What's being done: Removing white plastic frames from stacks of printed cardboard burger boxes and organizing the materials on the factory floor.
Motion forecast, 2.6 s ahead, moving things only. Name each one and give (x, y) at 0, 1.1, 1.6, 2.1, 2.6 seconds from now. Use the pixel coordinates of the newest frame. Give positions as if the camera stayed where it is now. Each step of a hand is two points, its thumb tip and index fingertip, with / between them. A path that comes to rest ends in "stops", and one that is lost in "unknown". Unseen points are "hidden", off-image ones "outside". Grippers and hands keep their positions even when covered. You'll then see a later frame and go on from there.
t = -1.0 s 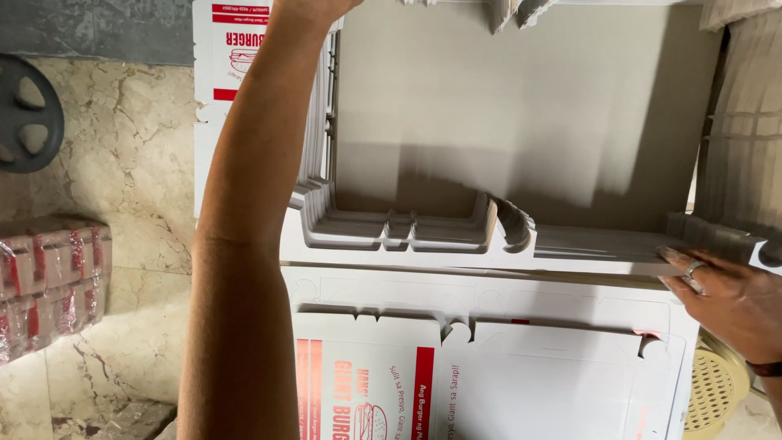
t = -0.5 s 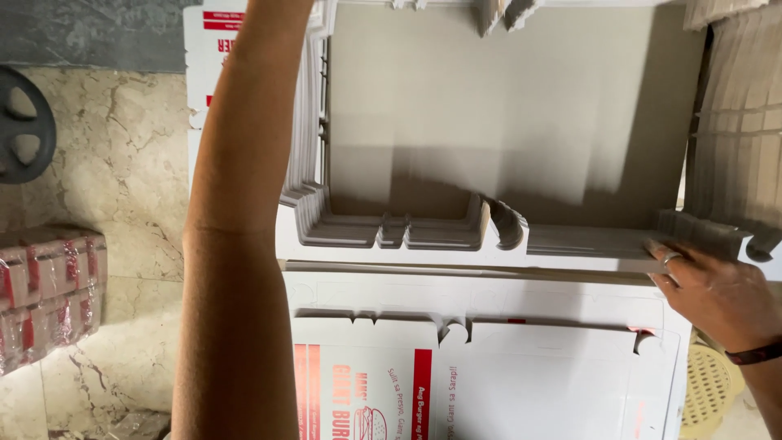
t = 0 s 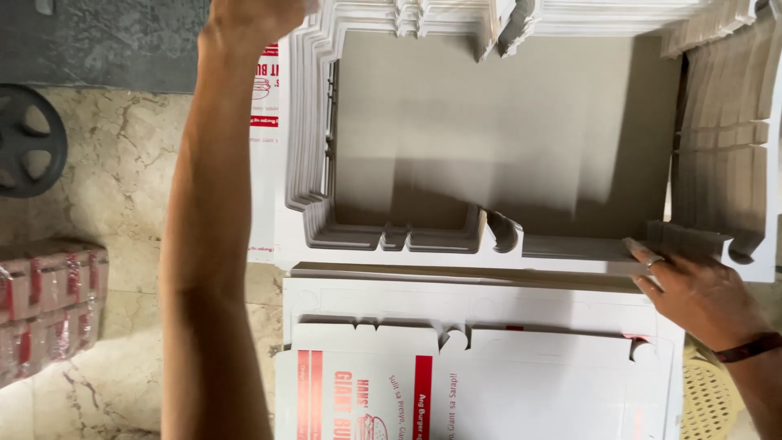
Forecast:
die-cut printed burger box blanks: (470, 397) (470, 397) (449, 389) (442, 433) outside
white cut-out offcut frame: (519, 132) (521, 157) stops
left hand: (289, 7)/(274, 2) (287, 86)/(272, 84) (308, 417)/(288, 398) outside/(268, 416) outside
right hand: (642, 277)/(636, 245) (638, 278)/(648, 242) (617, 431)/(651, 415) outside outside

